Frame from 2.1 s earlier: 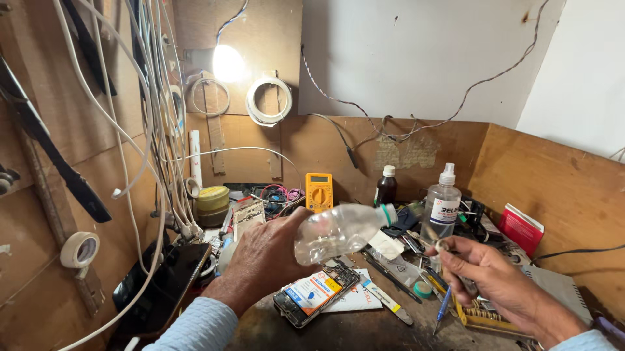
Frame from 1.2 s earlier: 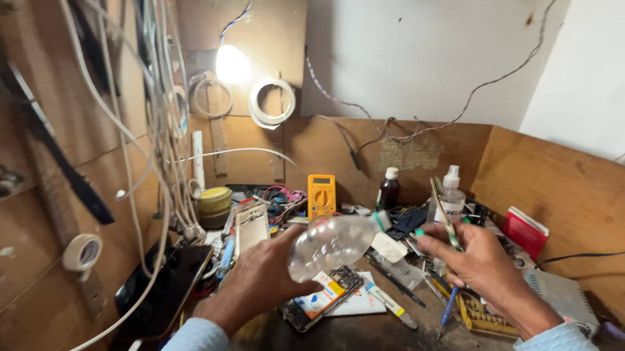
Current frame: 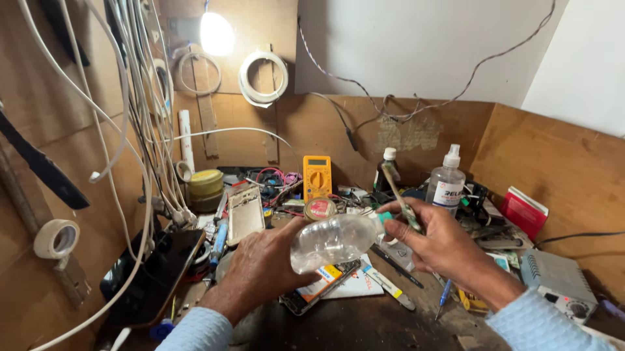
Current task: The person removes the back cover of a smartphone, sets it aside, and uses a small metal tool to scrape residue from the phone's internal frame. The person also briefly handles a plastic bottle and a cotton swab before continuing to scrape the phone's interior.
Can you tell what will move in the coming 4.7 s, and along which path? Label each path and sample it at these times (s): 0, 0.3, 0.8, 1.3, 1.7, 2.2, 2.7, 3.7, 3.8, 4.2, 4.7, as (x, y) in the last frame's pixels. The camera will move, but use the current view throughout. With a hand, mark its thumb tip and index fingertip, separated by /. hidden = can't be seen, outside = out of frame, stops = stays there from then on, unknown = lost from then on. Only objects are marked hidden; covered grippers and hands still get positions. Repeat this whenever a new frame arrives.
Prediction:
large clear plastic bottle: (312, 249) (313, 247) (310, 247) (282, 179) (346, 148) (364, 153) (365, 158) stops
green bottle cap: (385, 218) (384, 221) (379, 219) (330, 114) (344, 76) (367, 102) (375, 103) stops
worn cleaning toothbrush: (404, 207) (394, 208) (386, 203) (428, 237) (409, 251) (406, 262) (408, 259) (406, 249) (406, 255) (377, 269) (375, 270)
opened smartphone with exposed battery: (320, 283) (320, 283) (320, 283) (320, 283) (320, 283) (320, 283) (320, 283) (321, 274) (322, 275) (297, 276) (295, 277)
flat white, blue and yellow tool packet: (385, 284) (385, 284) (385, 284) (385, 284) (385, 284) (385, 284) (385, 284) (385, 284) (385, 284) (350, 270) (349, 264)
white card with red lettering: (353, 284) (353, 284) (353, 284) (353, 284) (353, 284) (353, 284) (353, 284) (353, 284) (353, 284) (331, 285) (329, 286)
left hand: (315, 278)/(312, 220) (317, 277)/(310, 214) (313, 275)/(305, 221) (311, 211)/(273, 175) (374, 167)/(317, 138) (388, 177)/(332, 148) (389, 197)/(333, 159) (329, 297)/(306, 245) (333, 302)/(308, 246) (312, 307)/(278, 246) (303, 305)/(280, 251)
right hand: (388, 223)/(384, 220) (387, 215)/(384, 219) (382, 210)/(383, 224) (416, 235)/(418, 240) (409, 255)/(417, 252) (405, 261)/(415, 262) (405, 257)/(413, 260) (406, 252)/(410, 250) (395, 256)/(405, 253) (368, 284)/(386, 261) (370, 276)/(379, 259)

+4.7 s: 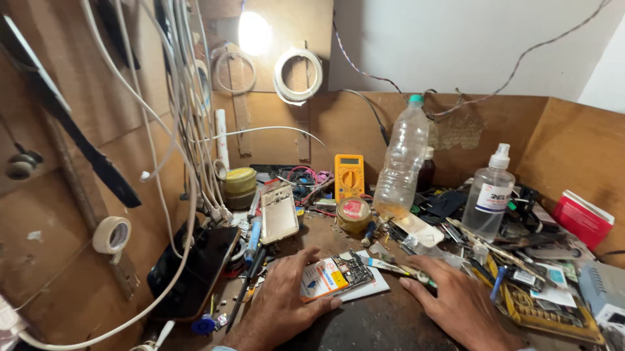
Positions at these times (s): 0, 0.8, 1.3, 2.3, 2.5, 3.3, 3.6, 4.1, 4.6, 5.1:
worn cleaning toothbrush: (410, 273) (434, 250) (389, 276) (386, 277) (383, 279) (384, 279) (382, 279) (381, 280) (377, 282) (384, 276)
flat white, blue and yellow tool packet: (385, 266) (417, 266) stops
right hand: (405, 279)/(415, 261) (437, 262)/(438, 262) (389, 278)/(387, 262) (386, 292)/(373, 272) (384, 293)/(375, 276) (380, 293)/(374, 272) (382, 287)/(376, 269) (378, 290)/(373, 271) (381, 287)/(375, 268) (381, 287)/(376, 268)

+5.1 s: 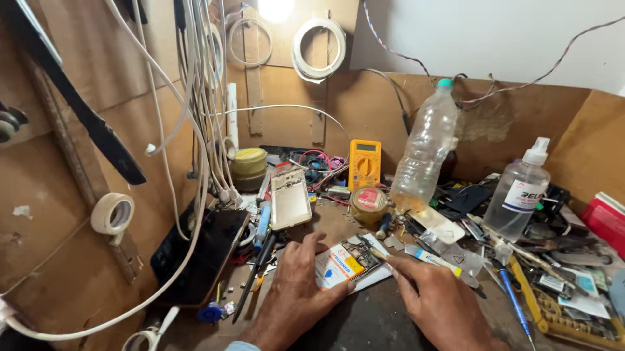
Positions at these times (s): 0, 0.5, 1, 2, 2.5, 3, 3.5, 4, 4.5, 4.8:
worn cleaning toothbrush: (395, 268) (386, 273) (394, 270) (394, 272) (386, 279) (395, 271) (386, 275) (394, 270) (391, 273) (409, 261)
right hand: (391, 279)/(387, 259) (387, 282)/(382, 262) (390, 279)/(387, 261) (391, 283)/(384, 264) (392, 284)/(386, 260) (390, 281)/(386, 262) (388, 281)/(381, 260) (390, 273)/(388, 255) (391, 276)/(382, 259) (402, 266)/(401, 247)

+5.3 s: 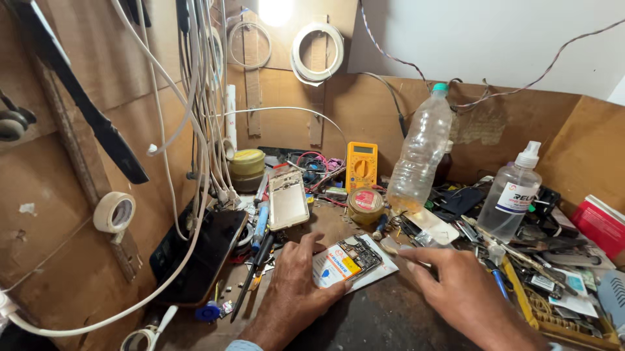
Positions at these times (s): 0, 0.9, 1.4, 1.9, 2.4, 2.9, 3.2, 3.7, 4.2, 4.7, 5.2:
worn cleaning toothbrush: (414, 259) (413, 259) (415, 262) (416, 263) (417, 264) (409, 275) (386, 270) (390, 268) (412, 256) (414, 262) (418, 256)
opened smartphone with exposed battery: (341, 263) (341, 263) (341, 263) (342, 263) (343, 264) (342, 263) (341, 263) (341, 264) (349, 260) (353, 254) (352, 253)
left hand: (343, 288)/(320, 237) (345, 287)/(320, 237) (344, 288)/(320, 238) (345, 287)/(319, 239) (346, 288)/(320, 240) (345, 288)/(322, 240) (345, 287)/(320, 241) (346, 288)/(319, 236) (353, 293)/(331, 239) (356, 277)/(335, 230) (352, 273)/(332, 231)
right hand: (400, 273)/(396, 256) (406, 273)/(403, 258) (411, 274)/(408, 258) (411, 275)/(407, 261) (408, 274)/(403, 257) (406, 281)/(402, 265) (385, 277)/(380, 256) (385, 273)/(381, 254) (411, 266)/(412, 252) (408, 265)/(408, 251) (408, 264)/(402, 251)

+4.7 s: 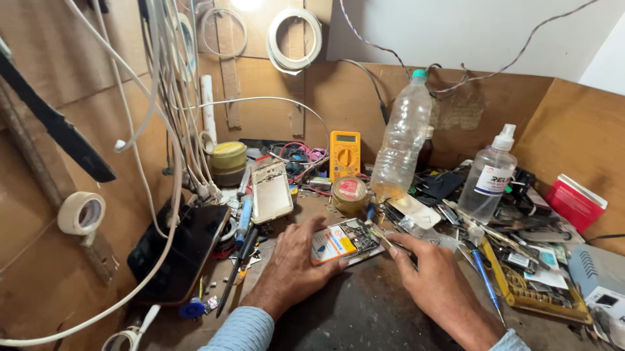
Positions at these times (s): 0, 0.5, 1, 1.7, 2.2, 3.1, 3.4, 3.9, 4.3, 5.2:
worn cleaning toothbrush: (397, 247) (400, 240) (398, 247) (386, 258) (400, 249) (399, 257) (382, 253) (389, 250) (398, 249) (403, 253)
right hand: (392, 250)/(391, 236) (391, 248)/(386, 237) (388, 250)/(388, 241) (386, 263)/(382, 252) (392, 257)/(391, 243) (392, 259)/(391, 245) (377, 255)/(374, 240) (385, 256)/(383, 242) (393, 251)/(393, 238) (396, 259)/(397, 247)

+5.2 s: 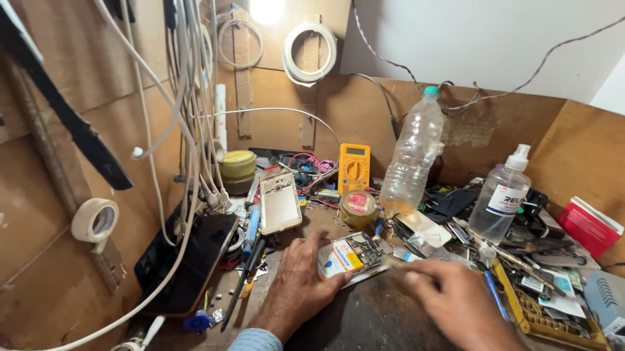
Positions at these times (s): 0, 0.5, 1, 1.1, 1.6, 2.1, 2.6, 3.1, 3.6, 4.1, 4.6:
worn cleaning toothbrush: (410, 270) (410, 272) (410, 273) (408, 260) (406, 261) (408, 259) (405, 257) (396, 260) (389, 264) (386, 268) (389, 271)
right hand: (403, 276)/(404, 264) (400, 275)/(400, 264) (404, 277)/(407, 263) (405, 271)/(408, 255) (402, 269)/(400, 259) (405, 266)/(406, 259) (398, 265)/(399, 258) (388, 265)/(388, 251) (386, 268)/(383, 252) (383, 275)/(379, 255) (383, 273)/(380, 258)

